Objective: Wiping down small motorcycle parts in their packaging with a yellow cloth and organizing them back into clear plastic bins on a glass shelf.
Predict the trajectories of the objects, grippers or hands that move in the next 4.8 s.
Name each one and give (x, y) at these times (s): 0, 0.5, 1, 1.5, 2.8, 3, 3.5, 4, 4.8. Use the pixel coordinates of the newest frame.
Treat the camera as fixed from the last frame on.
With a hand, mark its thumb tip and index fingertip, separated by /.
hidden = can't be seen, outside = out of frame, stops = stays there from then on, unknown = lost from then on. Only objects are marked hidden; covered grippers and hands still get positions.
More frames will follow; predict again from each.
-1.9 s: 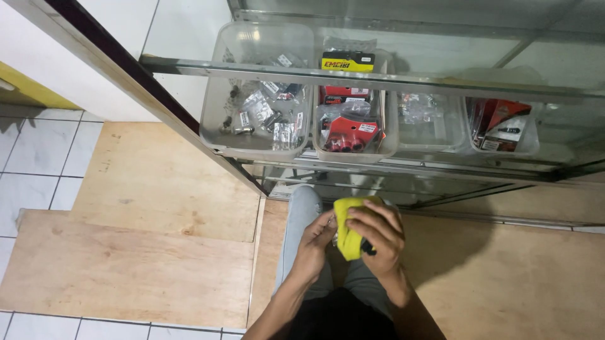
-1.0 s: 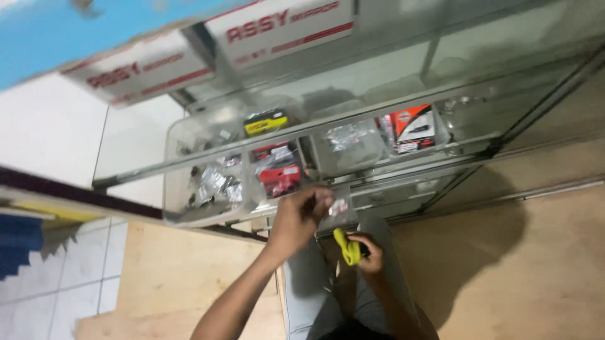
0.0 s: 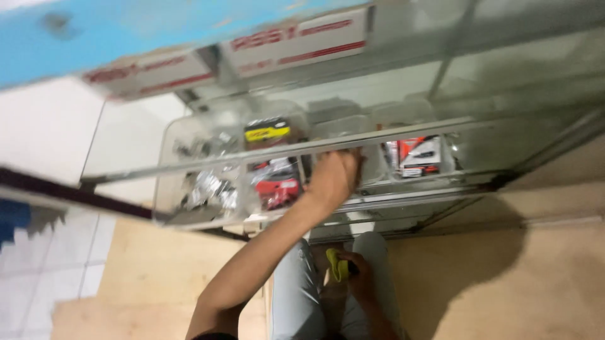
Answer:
yellow cloth: (337, 265) (338, 257) (328, 255) (330, 256) (312, 269) (272, 292) (296, 282) (316, 251) (276, 289)
small clear packet with blue and silver part: hidden hidden hidden (185, 177) (262, 262) (266, 255) (270, 264) (274, 271) (270, 261)
left hand: (345, 163)/(349, 161) (206, 181)/(209, 180) (224, 149)/(222, 151) (163, 171)/(183, 164) (248, 270)/(264, 248) (257, 273)/(271, 251) (258, 266)/(275, 246) (258, 273)/(278, 255) (267, 278)/(283, 253)
right hand: (340, 272)/(340, 257) (343, 262)/(338, 248) (332, 259)/(328, 248) (336, 261)/(328, 249) (314, 281)/(317, 262) (270, 302)/(263, 299) (292, 280)/(293, 274) (321, 248)/(315, 242) (273, 304)/(268, 297)

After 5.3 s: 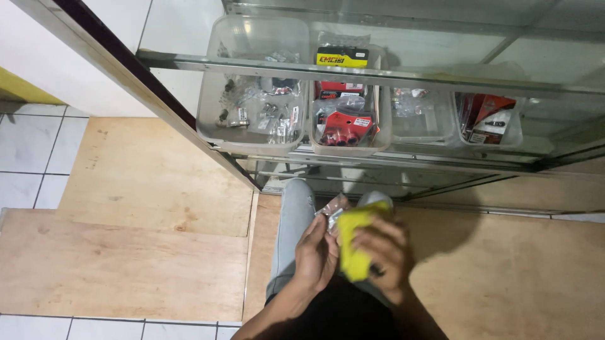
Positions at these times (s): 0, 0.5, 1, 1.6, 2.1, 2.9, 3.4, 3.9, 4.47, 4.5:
yellow cloth: (356, 240) (377, 217) (382, 214) (383, 213) (371, 224) (370, 221) (369, 212) (357, 224) (349, 233) (354, 230)
small clear packet with blue and silver part: (334, 213) (331, 216) (335, 222) (350, 222) (344, 215) (329, 214) (337, 222) (336, 224) stops
left hand: (324, 219)/(340, 203) (315, 220)/(332, 202) (317, 222)/(338, 211) (336, 221)/(353, 211) (330, 219)/(345, 212) (312, 214)/(331, 199) (321, 222)/(340, 211) (324, 226)/(331, 224) (325, 223)/(343, 211) (323, 223)/(340, 213)
right hand: (343, 249)/(353, 240) (371, 212)/(379, 209) (378, 213)/(384, 208) (383, 209)/(388, 202) (363, 227)/(371, 222) (371, 218)/(374, 212) (371, 211)/(372, 201) (350, 225)/(357, 218) (339, 240)/(346, 233) (340, 238)/(351, 230)

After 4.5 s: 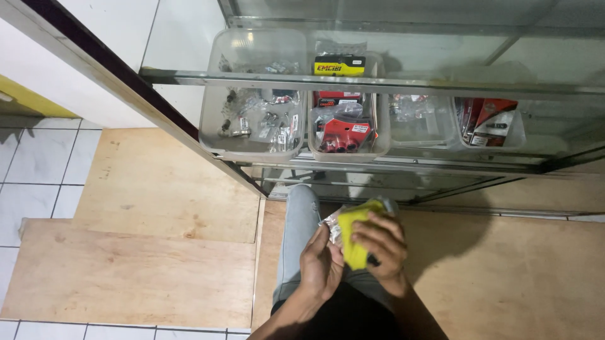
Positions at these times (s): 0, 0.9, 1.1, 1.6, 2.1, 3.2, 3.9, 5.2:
yellow cloth: (354, 234) (371, 221) (339, 236) (352, 242) (379, 220) (341, 242) (343, 248) (390, 225)
small clear packet with blue and silver part: (333, 226) (337, 216) (341, 206) (334, 216) (339, 222) (348, 212) (343, 211) (341, 219)
left hand: (323, 227)/(340, 217) (324, 215)/(341, 204) (329, 223)/(343, 211) (331, 223)/(339, 219) (325, 220)/(342, 213) (337, 225)/(352, 213) (339, 226)/(358, 206) (327, 219)/(347, 210)
right hand: (342, 242)/(352, 234) (367, 219)/(372, 216) (335, 249)/(331, 242) (338, 258)/(349, 245) (378, 214)/(385, 215) (336, 257)/(332, 251) (336, 267)/(336, 256) (386, 224)/(393, 217)

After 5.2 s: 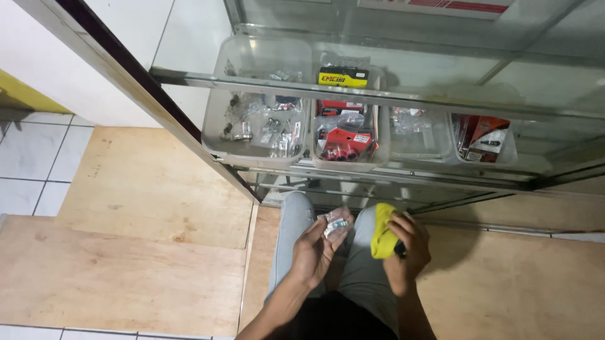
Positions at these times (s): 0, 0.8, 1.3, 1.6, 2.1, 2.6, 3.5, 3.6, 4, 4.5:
yellow cloth: (384, 231) (368, 262) (359, 273) (381, 249) (371, 226) (362, 230) (333, 248) (343, 244) (351, 248) (362, 239)
small clear packet with blue and silver part: (337, 223) (339, 229) (344, 240) (332, 231) (341, 238) (332, 238) (330, 222) (328, 225) (332, 231) (333, 234)
left hand: (323, 223)/(343, 215) (327, 225)/(345, 223) (308, 231)/(351, 220) (320, 221)/(335, 214) (328, 230)/(344, 223) (317, 231)/(336, 226) (324, 231)/(342, 215) (324, 229)/(342, 220) (325, 228)/(342, 216) (318, 229)/(335, 219)
right hand: (380, 230)/(387, 223) (367, 253)/(366, 214) (347, 266)/(354, 249) (384, 249)/(379, 243) (365, 225)/(371, 220) (359, 228)/(364, 225) (328, 259)/(328, 255) (331, 252)/(340, 247) (342, 252)/(352, 246) (357, 235)/(365, 231)

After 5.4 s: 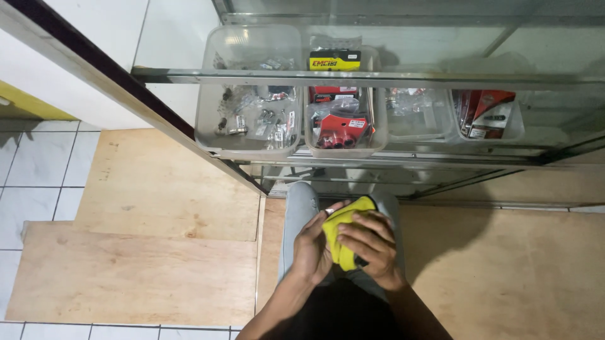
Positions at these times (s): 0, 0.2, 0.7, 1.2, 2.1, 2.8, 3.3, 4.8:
yellow cloth: (343, 232) (363, 211) (349, 228) (340, 227) (330, 251) (344, 259) (349, 252) (371, 224)
small clear packet with blue and silver part: (330, 212) (335, 225) (330, 226) (329, 221) stops
left hand: (322, 214)/(343, 204) (321, 217)/(339, 211) (321, 219)/(338, 209) (321, 217)/(338, 209) (310, 210)/(328, 198) (317, 208)/(336, 202) (317, 209)/(337, 198) (314, 211)/(331, 200)
right hand: (339, 242)/(338, 238) (361, 206)/(365, 203) (341, 231)/(347, 225) (339, 225)/(340, 218) (340, 255)/(330, 236) (357, 259)/(340, 245) (358, 254)/(358, 225) (379, 228)/(377, 220)

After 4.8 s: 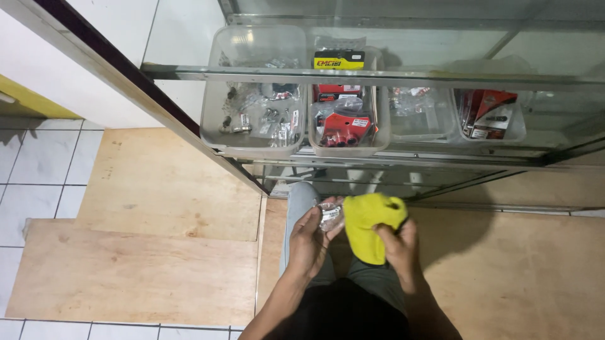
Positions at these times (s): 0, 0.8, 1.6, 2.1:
yellow cloth: (372, 225) (344, 242) (357, 224) (368, 220)
right hand: (379, 229)/(378, 221) (349, 242)/(343, 225) (351, 225)/(357, 220) (364, 220)/(370, 210)

